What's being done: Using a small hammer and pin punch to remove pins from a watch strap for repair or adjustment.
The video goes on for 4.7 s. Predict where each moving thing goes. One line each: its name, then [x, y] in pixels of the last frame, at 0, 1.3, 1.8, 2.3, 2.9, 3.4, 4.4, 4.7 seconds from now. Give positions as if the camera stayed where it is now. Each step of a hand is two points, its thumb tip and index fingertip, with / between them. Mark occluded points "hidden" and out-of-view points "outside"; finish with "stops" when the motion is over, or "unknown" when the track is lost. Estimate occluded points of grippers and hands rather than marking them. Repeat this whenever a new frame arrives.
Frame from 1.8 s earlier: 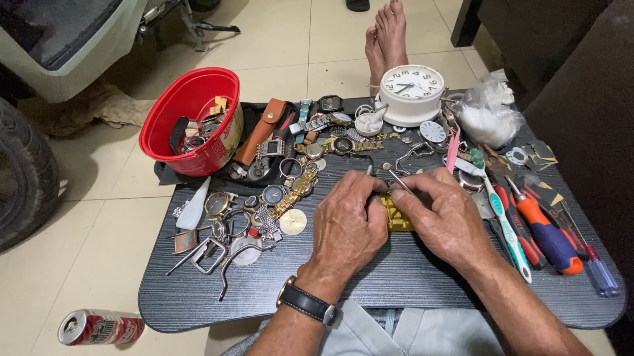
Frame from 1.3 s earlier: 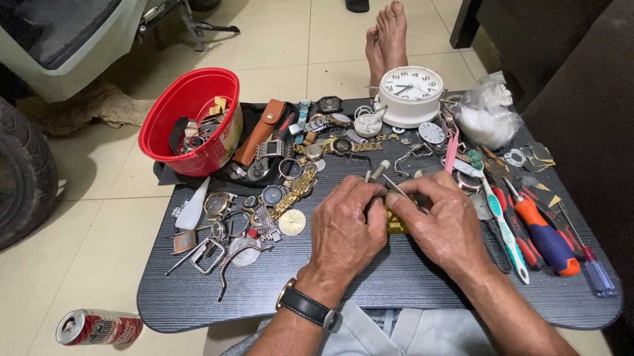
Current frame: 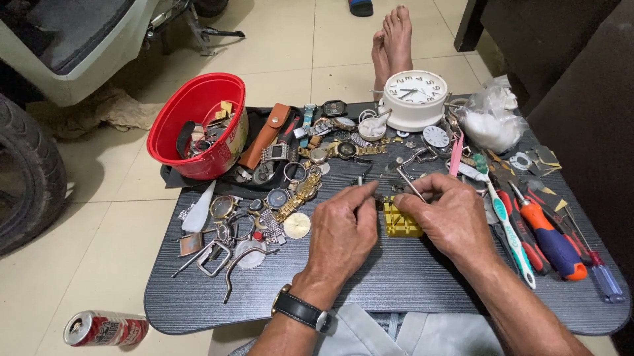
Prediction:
small metal hammer: [410, 184] [413, 182] [414, 182] [416, 183] [412, 186] [415, 184] [417, 176] [419, 171]
thin metal pin punch: [360, 182] [374, 185] [362, 181] hidden hidden hidden hidden hidden
left hand: [365, 201]/[376, 184] [380, 196]/[371, 177] [366, 192]/[363, 177] [370, 204]/[373, 189] [372, 198]/[374, 192] [383, 202]/[382, 194] [390, 205]/[389, 192] [393, 203]/[391, 184]
right hand: [399, 205]/[408, 197] [401, 204]/[410, 194] [400, 203]/[409, 194] [401, 203]/[412, 194] [408, 210]/[408, 194] [413, 210]/[414, 193] [413, 196]/[412, 196] [412, 187]/[408, 184]

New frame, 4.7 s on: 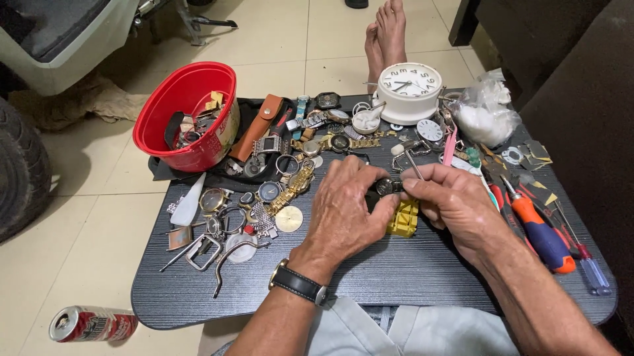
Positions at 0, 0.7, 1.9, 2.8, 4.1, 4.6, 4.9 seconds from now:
small metal hammer: [413, 165] [411, 164] [404, 199] [424, 168] [401, 215] [412, 188] [414, 187]
yellow watch band holder block: [403, 217] [403, 217] [390, 237] [402, 208] [381, 227] [388, 208] [388, 208]
dark metal link watch strap: [384, 188] [390, 177] [289, 111] [347, 168] [335, 168] [362, 193] [361, 189]
left hand: [387, 198]/[386, 179] [386, 180]/[387, 169] [291, 123]/[297, 110] [353, 170]/[356, 167] [341, 170]/[342, 166] [366, 194]/[373, 189] [367, 188]/[371, 183]
right hand: [406, 181]/[402, 179] [404, 181]/[400, 177] [378, 231]/[399, 210] [395, 182]/[414, 190] [381, 247]/[386, 218] [393, 219]/[401, 192] [381, 220]/[400, 192]

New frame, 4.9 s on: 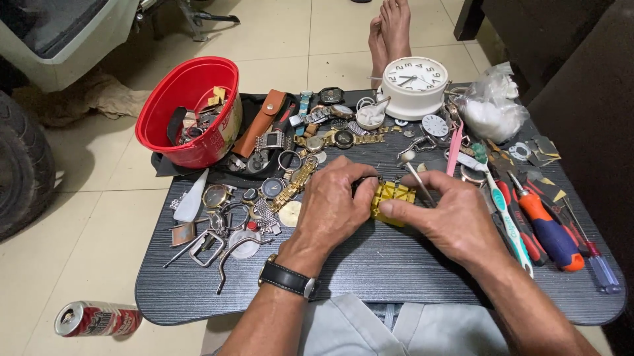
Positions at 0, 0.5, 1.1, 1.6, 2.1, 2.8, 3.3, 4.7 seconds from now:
small metal hammer: [418, 181] [405, 176] [398, 177] [405, 172] stops
dark metal link watch strap: [365, 184] [369, 187] [372, 188] [376, 189] [384, 187] stops
left hand: [371, 183]/[375, 178] [374, 188]/[380, 180] [369, 193]/[378, 181] [370, 197]/[380, 182] [370, 164]/[363, 142] [377, 164]/[369, 153] [375, 168]/[370, 168] [374, 169]/[376, 175]
right hand: [385, 214]/[404, 187] [387, 198]/[394, 184] [398, 196]/[393, 185] [403, 193]/[398, 185] stops

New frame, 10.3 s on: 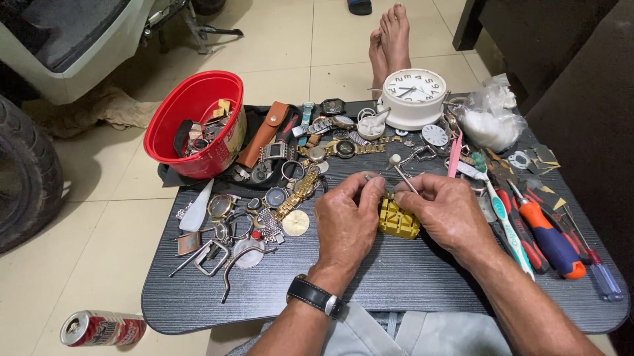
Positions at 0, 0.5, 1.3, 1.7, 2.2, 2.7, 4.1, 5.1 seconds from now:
small metal hammer: [406, 180] [406, 180] [406, 180] [405, 180] [405, 180] [407, 180] [420, 183] [416, 190]
thin metal pin punch: [369, 178] [370, 178] [370, 178] [377, 178] [377, 179] [383, 178] [396, 186] [379, 182]
left hand: [377, 181]/[380, 180] [377, 181]/[381, 181] [377, 181]/[381, 181] [383, 181]/[384, 178] [384, 184]/[384, 181] [388, 187]/[391, 191] [395, 195]/[397, 191] [385, 190]/[388, 193]
right hand: [402, 201]/[398, 191] [403, 201]/[398, 192] [403, 201]/[400, 192] [403, 201]/[399, 192] [403, 201]/[398, 191] [404, 200]/[401, 193] [436, 205]/[428, 190] [411, 209]/[418, 209]

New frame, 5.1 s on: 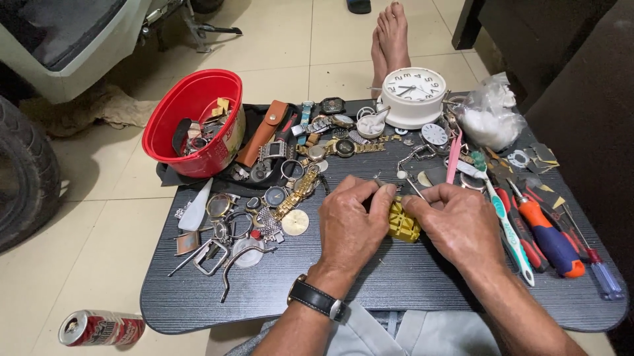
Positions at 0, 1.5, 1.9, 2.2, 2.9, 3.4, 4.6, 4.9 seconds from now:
left hand: [384, 189]/[387, 192] [369, 181]/[375, 182] [369, 182]/[376, 182] [371, 182]/[378, 182] [374, 181]/[381, 181] [377, 181]/[382, 182] [379, 181]/[384, 187] [386, 187]/[388, 189]

